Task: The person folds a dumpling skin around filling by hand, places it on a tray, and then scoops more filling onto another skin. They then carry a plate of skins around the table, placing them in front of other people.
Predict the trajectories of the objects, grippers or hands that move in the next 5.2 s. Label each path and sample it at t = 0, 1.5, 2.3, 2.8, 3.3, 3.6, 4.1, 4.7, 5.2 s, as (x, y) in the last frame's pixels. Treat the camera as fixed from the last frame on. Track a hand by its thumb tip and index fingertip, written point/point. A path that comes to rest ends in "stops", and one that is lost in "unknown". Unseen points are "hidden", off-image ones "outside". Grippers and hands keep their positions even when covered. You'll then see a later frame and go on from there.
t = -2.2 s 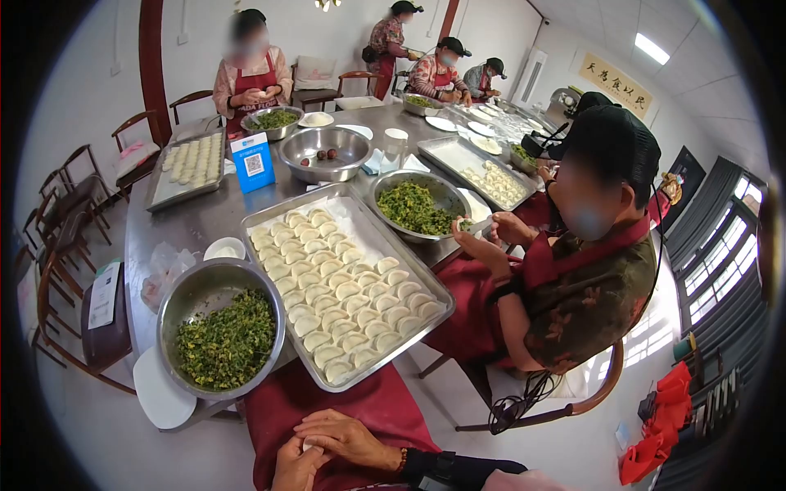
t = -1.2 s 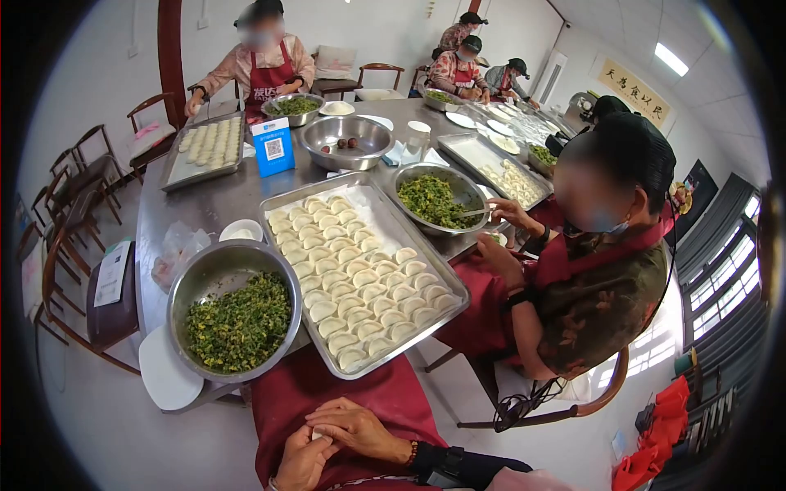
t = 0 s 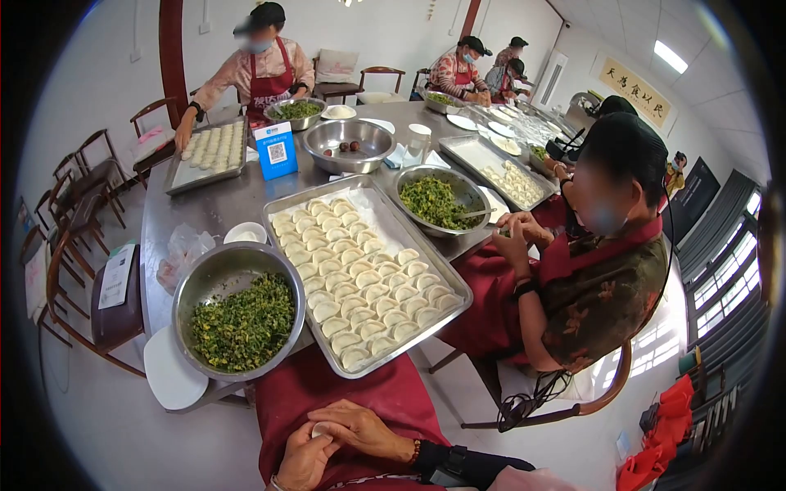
folded dumpling: (321, 431) (317, 427) (321, 428) (318, 428) (330, 436) (328, 431) (328, 430) (331, 434) (344, 428)
left hand: (329, 436)/(334, 419) (325, 431)/(331, 417) (330, 432)/(332, 415) (329, 434)/(332, 416) (339, 438)/(338, 427) (342, 437)/(343, 421) (342, 435)/(341, 420) (342, 437)/(344, 425) (349, 435)/(357, 428)

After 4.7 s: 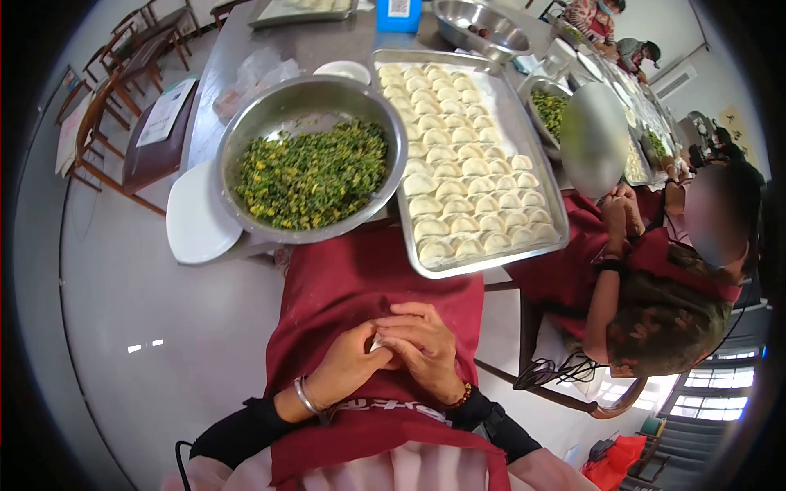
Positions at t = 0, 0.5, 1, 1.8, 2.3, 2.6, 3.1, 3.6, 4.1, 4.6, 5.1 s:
folded dumpling: (378, 342) (396, 338) (401, 367) (438, 344) (516, 214) (545, 151) (509, 142) (505, 147) (494, 149) stops
left hand: (389, 350)/(396, 334) (402, 351)/(412, 343) (398, 360)/(405, 352) (453, 345)/(450, 347) (494, 318)/(490, 314) stops
right hand: (385, 341)/(382, 330) (395, 338)/(382, 326) (407, 352)/(393, 340) (453, 323)/(434, 318) (544, 219)/(545, 217) (542, 156)/(539, 149) (519, 152)/(511, 138) (516, 150)/(509, 144) (532, 153)/(528, 147) (525, 158)/(525, 154) (518, 150)/(511, 141)

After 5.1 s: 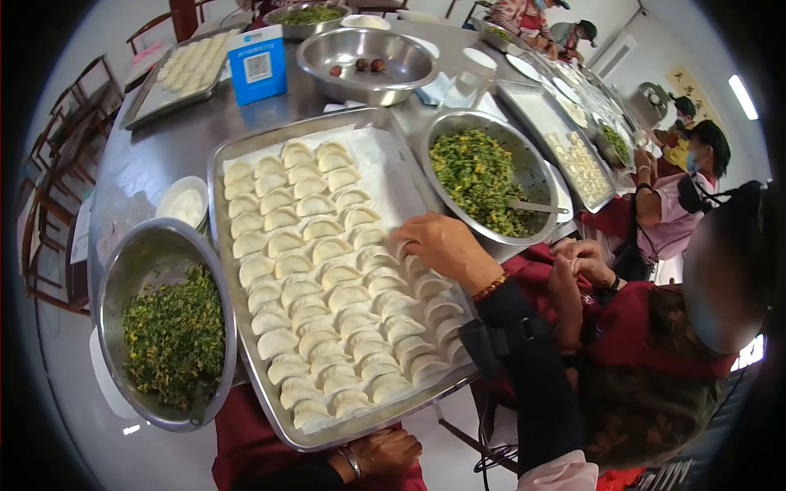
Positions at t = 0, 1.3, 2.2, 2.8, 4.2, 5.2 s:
left hand: (417, 453)/(410, 451) (152, 441)/(164, 437) (117, 402)/(134, 414) unknown
right hand: (411, 248)/(400, 236) (270, 457)/(254, 440) (172, 287)/(180, 275) (224, 380)/(221, 354) unknown

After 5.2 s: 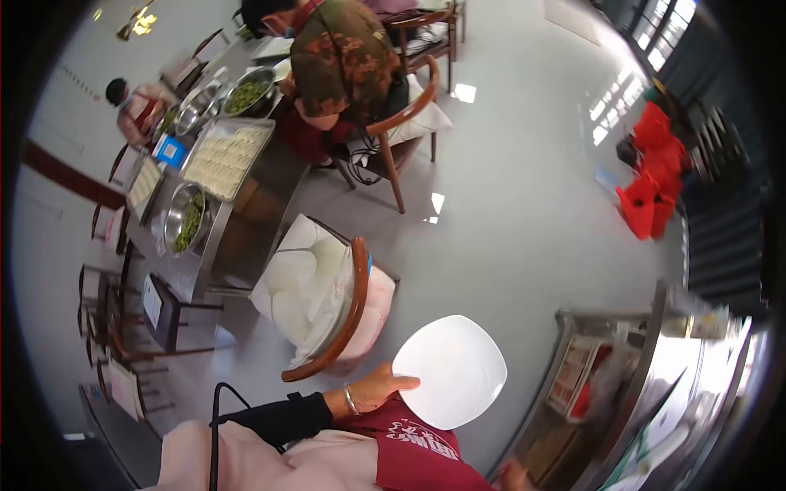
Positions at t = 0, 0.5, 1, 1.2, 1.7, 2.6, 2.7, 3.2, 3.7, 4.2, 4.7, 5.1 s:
empty white square plate: (450, 371) (545, 220) (549, 104) (547, 68) (551, 28) outside outside outside outside outside outside outside
wooden chair with pale cushion: hidden (440, 4) (440, 4) (440, 4) (440, 4) (440, 4) (440, 4) (440, 4) outside (445, 0) outside outside
left hand: (416, 382)/(424, 364) (536, 237)/(524, 237) (551, 122)/(541, 129) (550, 82)/(540, 90) (555, 36)/(548, 44) unknown
right hand: (509, 456)/(505, 465) (600, 348)/(603, 355) (625, 191)/(628, 193) (629, 201)/(629, 198) (599, 72)/(605, 77) unknown

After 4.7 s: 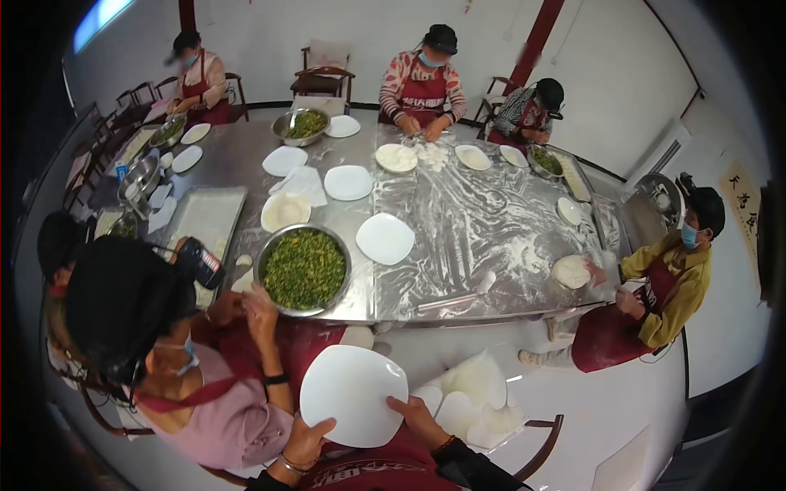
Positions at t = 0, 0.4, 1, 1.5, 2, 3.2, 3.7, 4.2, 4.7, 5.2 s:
empty white square plate: (354, 395) (414, 253) (451, 215) (440, 183) stops
white plate of dumpling skins: (285, 212) (285, 212) (285, 212) (285, 212) (285, 212) (285, 212) (282, 209) (301, 212) (293, 213) (318, 187)
left hand: (336, 422)/(335, 403) (318, 372)/(325, 365) (356, 332)/(360, 333) (380, 325)/(382, 324) (416, 284)/(415, 289) (365, 322)/(369, 324) (358, 333)/(363, 333) stops
right hand: (392, 397)/(383, 399) (437, 265)/(432, 267) (459, 228)/(457, 230) (480, 243)/(477, 244) (457, 215)/(456, 217) (314, 231)/(306, 228) (305, 229)/(304, 227) (329, 213)/(327, 215) (310, 208)/(313, 209) (339, 181)/(341, 189)

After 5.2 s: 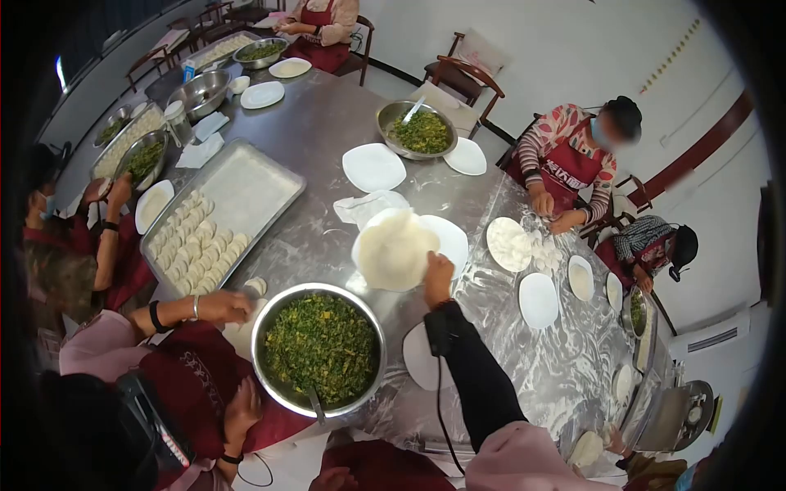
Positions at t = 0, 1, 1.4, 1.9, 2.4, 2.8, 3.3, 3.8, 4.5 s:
white plate of dumpling skins: (395, 250) outside outside hidden hidden hidden hidden hidden hidden
left hand: (341, 474)/(346, 468) outside outside unknown
right hand: (429, 252)/(424, 263) (375, 487)/(370, 488) outside unknown

